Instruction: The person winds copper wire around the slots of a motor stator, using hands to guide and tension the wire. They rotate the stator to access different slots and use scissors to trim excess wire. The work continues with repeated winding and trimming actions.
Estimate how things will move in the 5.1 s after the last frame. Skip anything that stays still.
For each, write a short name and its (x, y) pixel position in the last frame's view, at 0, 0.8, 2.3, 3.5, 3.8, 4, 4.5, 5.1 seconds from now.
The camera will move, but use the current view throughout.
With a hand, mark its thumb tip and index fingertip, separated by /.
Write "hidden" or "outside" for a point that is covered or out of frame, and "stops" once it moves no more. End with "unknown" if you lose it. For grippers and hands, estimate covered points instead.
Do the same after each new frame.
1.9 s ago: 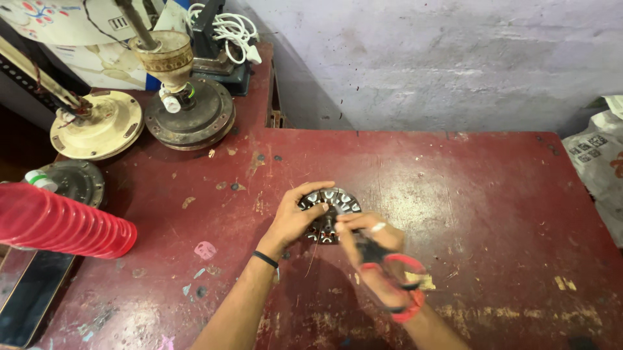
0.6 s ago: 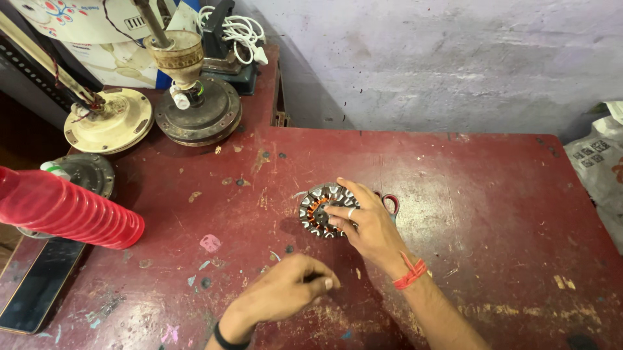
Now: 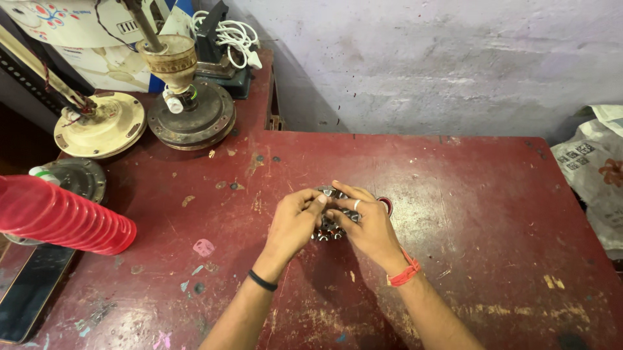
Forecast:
thin copper wire strand: hidden (329, 181) (320, 208) (320, 229) (318, 233) hidden hidden hidden
left hand: (322, 197)/(329, 202) (321, 179)/(313, 176) (317, 210)/(316, 211) (309, 240)/(315, 234) (309, 249)/(313, 243) (313, 273)/(319, 271) (226, 326)/(243, 319) (329, 249)/(320, 241)
right hand: (333, 215)/(330, 199) (334, 203)/(334, 184) (321, 210)/(322, 193) (324, 210)/(324, 199) stops

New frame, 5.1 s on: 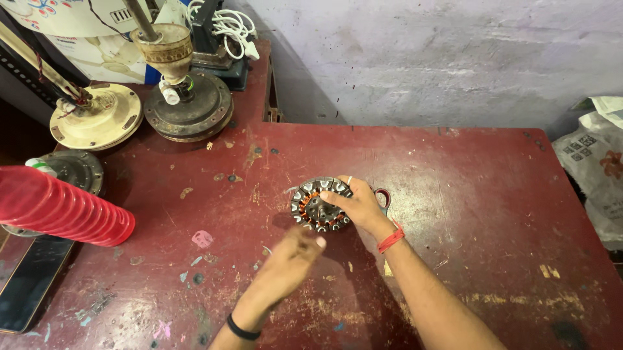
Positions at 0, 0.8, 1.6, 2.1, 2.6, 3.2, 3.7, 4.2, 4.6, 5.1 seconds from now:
round motor stator with copper coils: (322, 204) (320, 199) (317, 177) (318, 165) (313, 165) stops
thin copper wire strand: hidden hidden (323, 209) hidden hidden (335, 211) (316, 202) (314, 199) (308, 195) (306, 193)
left hand: (326, 238)/(318, 230) (371, 289)/(384, 276) (311, 161)/(314, 157) (315, 154)/(317, 145) (311, 152)/(311, 138) (310, 147)/(310, 133) (313, 150)/(313, 135) (317, 155)/(314, 137) (313, 154)/(317, 127) (310, 150)/(315, 135)
right hand: (323, 195)/(324, 191) (323, 190)/(323, 184) (316, 173)/(320, 168) (321, 156)/(323, 154) (317, 157)/(320, 151) (313, 168)/(305, 167) (324, 139)/(323, 131) (323, 140)/(318, 131) (314, 151)/(324, 140) (315, 152)/(325, 154)

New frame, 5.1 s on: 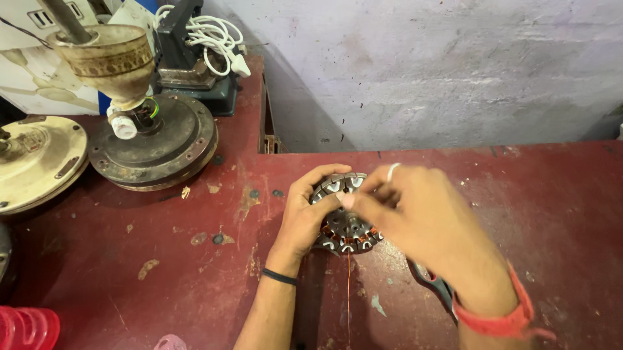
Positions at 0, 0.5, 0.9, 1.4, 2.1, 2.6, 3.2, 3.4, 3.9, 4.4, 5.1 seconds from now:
thin copper wire strand: (349, 272) (359, 228) (338, 239) (327, 241) (350, 271) (337, 254) (355, 292) (361, 307) (334, 246) hidden hidden
left hand: (342, 196)/(347, 172) (337, 195)/(343, 180) (336, 197)/(342, 188) (332, 195)/(344, 191) (334, 192)/(340, 189) (332, 191)/(337, 176) (342, 195)/(338, 182) (342, 193)/(339, 181) (345, 196)/(344, 179) stops
right hand: (357, 202)/(371, 203) (373, 243)/(369, 239) (347, 321)/(351, 318) (341, 255)/(353, 246) (352, 203)/(354, 187) (356, 201)/(360, 173) (368, 219)/(380, 215) (334, 287)/(332, 256) (325, 335)/(310, 332) outside (405, 184)/(394, 165)

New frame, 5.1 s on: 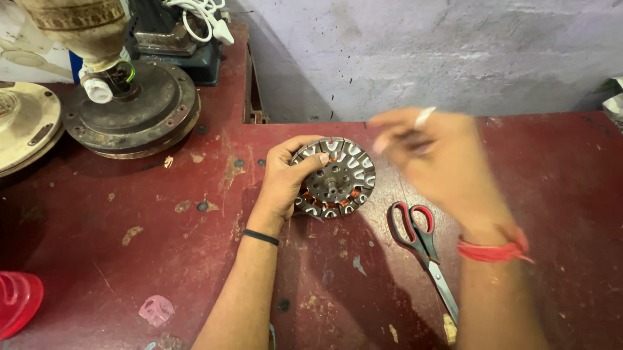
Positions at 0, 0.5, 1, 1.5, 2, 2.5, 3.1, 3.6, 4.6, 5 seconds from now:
thin copper wire strand: hidden hidden hidden (455, 142) (435, 129) (410, 120) (397, 110) (414, 114) (362, 127) (361, 135)
left hand: (325, 158)/(327, 143) (318, 156)/(326, 143) (327, 160)/(326, 143) (330, 162)/(328, 144) (333, 165)/(327, 144) (333, 163)/(330, 138) (309, 153)/(328, 133) (309, 155)/(332, 136) (307, 156)/(338, 128) (306, 157)/(336, 132)
right hand: (384, 142)/(374, 123) (332, 185)/(322, 162) (339, 178)/(339, 172) (357, 143)/(356, 138) (349, 142)/(345, 130) (341, 154)/(336, 128) (332, 158)/(334, 132) (364, 135)/(357, 114) (453, 88)/(403, 117) (425, 116)/(401, 115)

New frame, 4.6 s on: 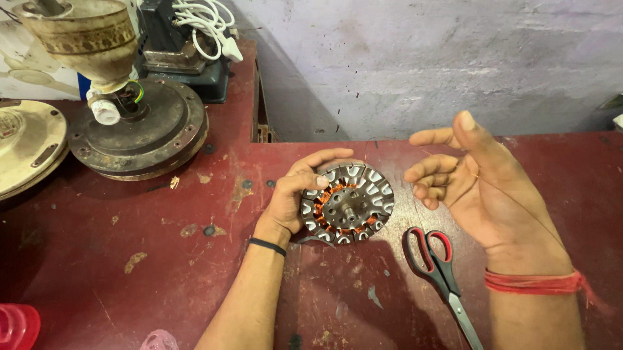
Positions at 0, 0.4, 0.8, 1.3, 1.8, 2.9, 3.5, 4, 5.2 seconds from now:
thin copper wire strand: (378, 156) (377, 164) (376, 172) (354, 185) (350, 197) (338, 220) (331, 239) (332, 248) (347, 184)
left hand: (320, 184)/(351, 154) (319, 185)/(349, 158) (318, 186)/(350, 155) (323, 186)/(338, 139) (316, 186)/(356, 162) (321, 183)/(349, 169) (317, 182)/(346, 171) (319, 183)/(344, 176) (319, 178)/(339, 173)
right hand: (476, 120)/(420, 145) (447, 149)/(420, 146) (415, 153)/(400, 149) (363, 187)/(359, 191) (354, 200)/(360, 208) (332, 302)/(354, 304) (301, 331)/(322, 327) (286, 337)/(298, 336) (356, 187)/(371, 165)

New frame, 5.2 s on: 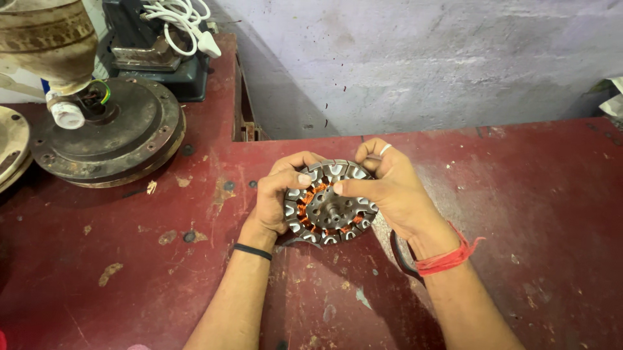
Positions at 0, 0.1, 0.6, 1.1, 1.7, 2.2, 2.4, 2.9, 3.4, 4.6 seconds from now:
thin copper wire strand: (331, 183) hidden hidden hidden (302, 268) (322, 244) (316, 270) (300, 345) (329, 210) (301, 236)
left hand: (301, 178)/(323, 172) (302, 178)/(325, 167) (302, 177)/(323, 173) (301, 177)/(318, 172) (308, 181)/(323, 157) (309, 182)/(327, 154) (309, 182)/(327, 155) (306, 182)/(328, 156) stops
right hand: (340, 186)/(355, 162) (340, 186)/(355, 163) (344, 184)/(349, 154) (341, 193)/(336, 172) (320, 201)/(318, 182) (327, 267)/(325, 257) (306, 311)/(296, 297) (324, 266)/(309, 252) (334, 211)/(327, 201) (357, 166)/(350, 161)

